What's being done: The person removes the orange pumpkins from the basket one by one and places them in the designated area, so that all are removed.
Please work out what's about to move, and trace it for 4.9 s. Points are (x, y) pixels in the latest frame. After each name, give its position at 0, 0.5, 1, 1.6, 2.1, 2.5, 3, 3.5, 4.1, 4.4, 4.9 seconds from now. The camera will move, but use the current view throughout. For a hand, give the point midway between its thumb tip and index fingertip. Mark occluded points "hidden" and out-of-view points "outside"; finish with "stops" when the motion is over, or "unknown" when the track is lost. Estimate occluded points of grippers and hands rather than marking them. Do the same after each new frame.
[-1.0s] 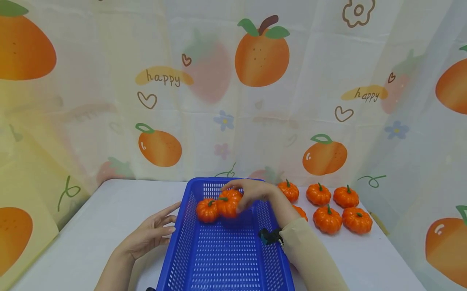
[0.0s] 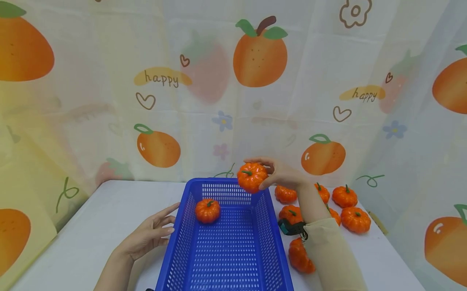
small orange pumpkin: (252, 177) (275, 174) (297, 182) (323, 199) (339, 226) (341, 238) (343, 252) stops
right hand: (247, 174) (270, 171) (293, 177) (320, 197) (336, 220) unknown

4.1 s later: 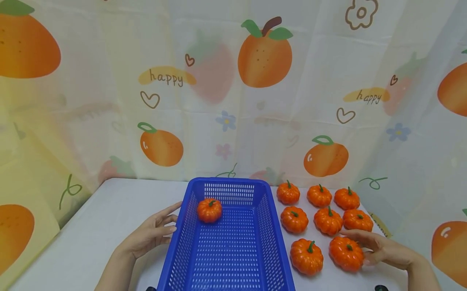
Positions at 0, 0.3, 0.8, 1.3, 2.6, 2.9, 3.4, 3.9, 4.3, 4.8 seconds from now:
right hand: (345, 244) (345, 236) (334, 212) (298, 176) (209, 166) (204, 182) (201, 198) (204, 214) (207, 217) (204, 203)

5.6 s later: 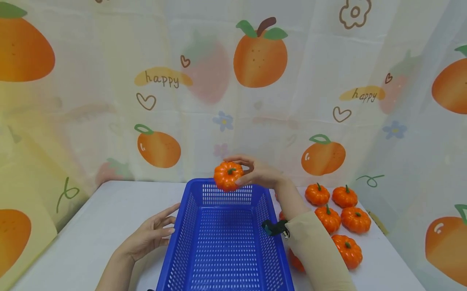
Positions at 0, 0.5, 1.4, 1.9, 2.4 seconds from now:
small orange pumpkin: (228, 176) (261, 169) (339, 198) (372, 221) (380, 243)
right hand: (226, 171) (259, 164) (338, 192) (371, 214) (382, 236)

